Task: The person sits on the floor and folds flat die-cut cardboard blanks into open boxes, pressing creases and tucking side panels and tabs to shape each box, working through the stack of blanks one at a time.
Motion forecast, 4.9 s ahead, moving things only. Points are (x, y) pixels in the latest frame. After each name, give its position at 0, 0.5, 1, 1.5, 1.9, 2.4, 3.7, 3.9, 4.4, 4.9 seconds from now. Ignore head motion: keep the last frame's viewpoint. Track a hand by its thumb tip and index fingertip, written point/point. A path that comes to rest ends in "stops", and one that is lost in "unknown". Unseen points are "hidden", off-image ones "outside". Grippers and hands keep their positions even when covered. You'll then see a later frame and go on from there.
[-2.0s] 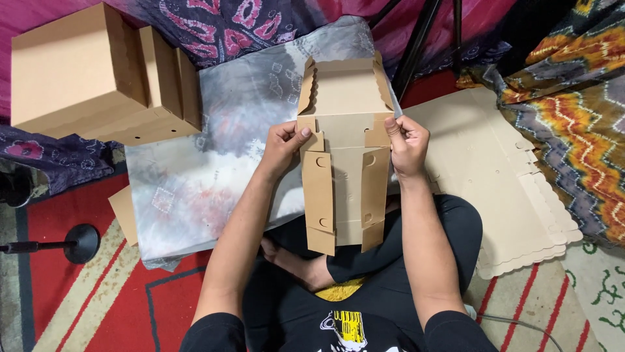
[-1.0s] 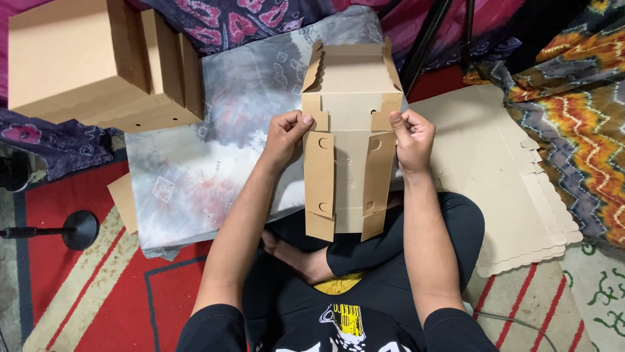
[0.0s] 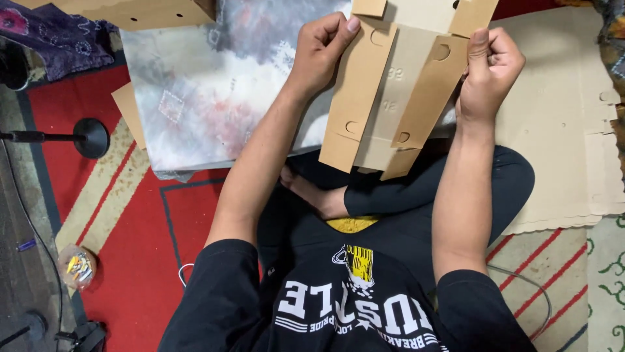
die-cut brown cardboard box blank: (410, 44) (414, 31) (409, 12) outside outside outside outside outside (385, 9) (371, 45)
left hand: (354, 24)/(345, 51) (357, 24)/(342, 51) (350, 21)/(342, 48) (337, 19)/(327, 47) (334, 22)/(329, 54) (329, 22)/(325, 55) (335, 28)/(329, 56) (331, 25)/(328, 53) (333, 33)/(330, 52) (330, 34)/(326, 50)
right hand: (482, 32)/(471, 58) (479, 26)/(472, 59) (464, 33)/(463, 64) (434, 52)/(436, 79) (419, 66)/(424, 91) (415, 63)/(422, 96) (418, 50)/(417, 74) (422, 53)/(419, 75) (416, 61)/(413, 78) (402, 84)/(400, 83)

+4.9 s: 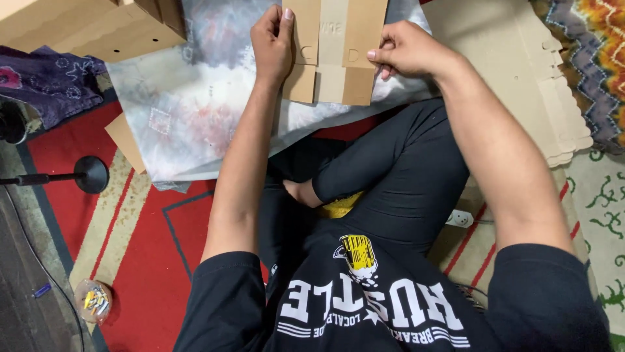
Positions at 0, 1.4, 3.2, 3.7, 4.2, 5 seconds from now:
die-cut brown cardboard box blank: (334, 20) (343, 49) (347, 56) (347, 43) outside (332, 21)
left hand: (289, 13)/(289, 31) (305, 29)/(305, 29) (310, 31)/(307, 37) (302, 27)/(305, 31) (289, 55)/(294, 57) (291, 142)/(296, 153)
right hand: (372, 55)/(370, 55) (391, 36)/(386, 51) unknown

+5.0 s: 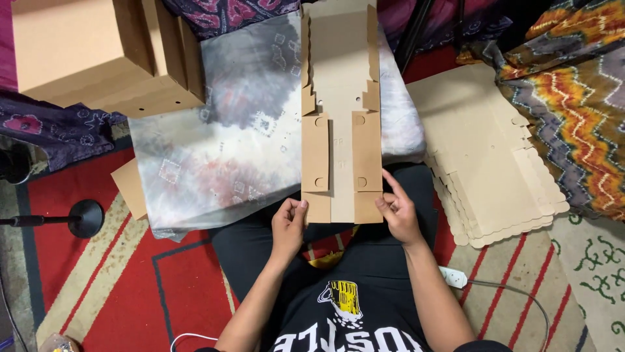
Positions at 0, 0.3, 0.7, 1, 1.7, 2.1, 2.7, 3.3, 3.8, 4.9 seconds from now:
die-cut brown cardboard box blank: (340, 111) (336, 112) (326, 116) (316, 113) (317, 110) (316, 111) (316, 107) stops
left hand: (305, 202)/(308, 212) (297, 201)/(303, 209) (290, 207)/(297, 216) (298, 208)/(305, 229) (301, 207)/(306, 230) (297, 207)/(306, 229) (297, 206)/(307, 222) (304, 216)/(298, 197) (313, 221)/(289, 188) (296, 208)/(297, 187)
right hand: (377, 200)/(384, 172) (369, 211)/(378, 174) (360, 219)/(366, 175) (365, 205)/(368, 171) (366, 207)/(370, 171) (364, 212)/(371, 171) (371, 206)/(371, 173) (371, 209)/(368, 174) (366, 219)/(365, 179) (362, 200)/(357, 177)

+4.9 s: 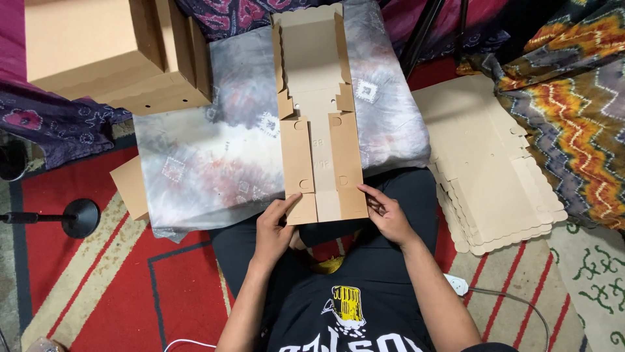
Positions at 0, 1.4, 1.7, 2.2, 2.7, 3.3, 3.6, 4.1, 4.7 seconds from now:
die-cut brown cardboard box blank: (318, 112) (317, 114) (315, 114) (320, 111) (319, 108) (317, 107) (314, 106) (313, 102) (308, 102)
left hand: (297, 213)/(299, 191) (292, 215)/(320, 187) (293, 216)/(314, 189) (292, 217)/(295, 180) (302, 199)/(280, 174) (291, 168)/(261, 167) (289, 167)/(265, 164) (308, 173)/(310, 160) (287, 188)/(286, 166)
right hand: (362, 207)/(358, 184) (370, 216)/(336, 183) (367, 210)/(330, 179) (364, 197)/(356, 156) (368, 191)/(384, 161) (363, 163)/(375, 151) (362, 152)/(369, 147) (326, 174)/(324, 158) (357, 171)/(343, 155)

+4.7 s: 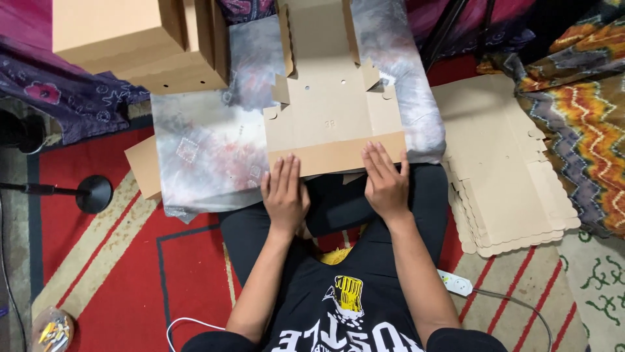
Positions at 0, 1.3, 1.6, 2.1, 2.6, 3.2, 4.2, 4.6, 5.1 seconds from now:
left hand: (299, 178)/(300, 156) (329, 191)/(329, 161) (313, 189)/(309, 162) (313, 189)/(311, 162) (324, 187)/(320, 162) (318, 183)/(305, 162) stops
right hand: (371, 166)/(358, 149) (362, 172)/(344, 157) (377, 172)/(359, 154) (370, 172)/(351, 156) (368, 174)/(350, 157) (350, 178)/(332, 162) (349, 182)/(339, 167) (364, 175)/(371, 147) (371, 176)/(362, 162)

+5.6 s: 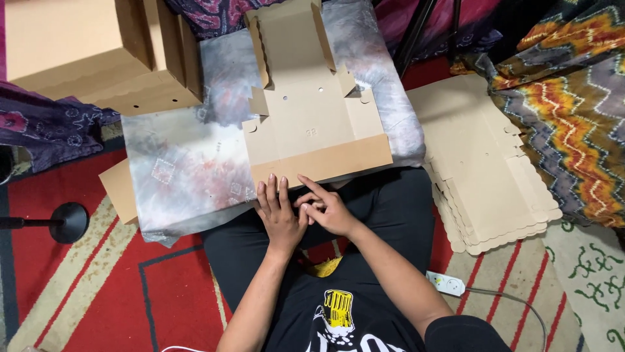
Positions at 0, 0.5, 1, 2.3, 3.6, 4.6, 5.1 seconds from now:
left hand: (301, 198)/(285, 177) (298, 195)/(286, 176) (298, 196)/(285, 177) (335, 206)/(324, 176) (282, 209)/(275, 186) (320, 185)/(323, 179) (318, 192)/(322, 177)
right hand: (305, 206)/(299, 176) (364, 176)/(365, 156) (347, 181)/(346, 165) (341, 192)/(333, 174) (387, 171)/(383, 154) (348, 190)/(342, 181) (334, 191)/(319, 175)

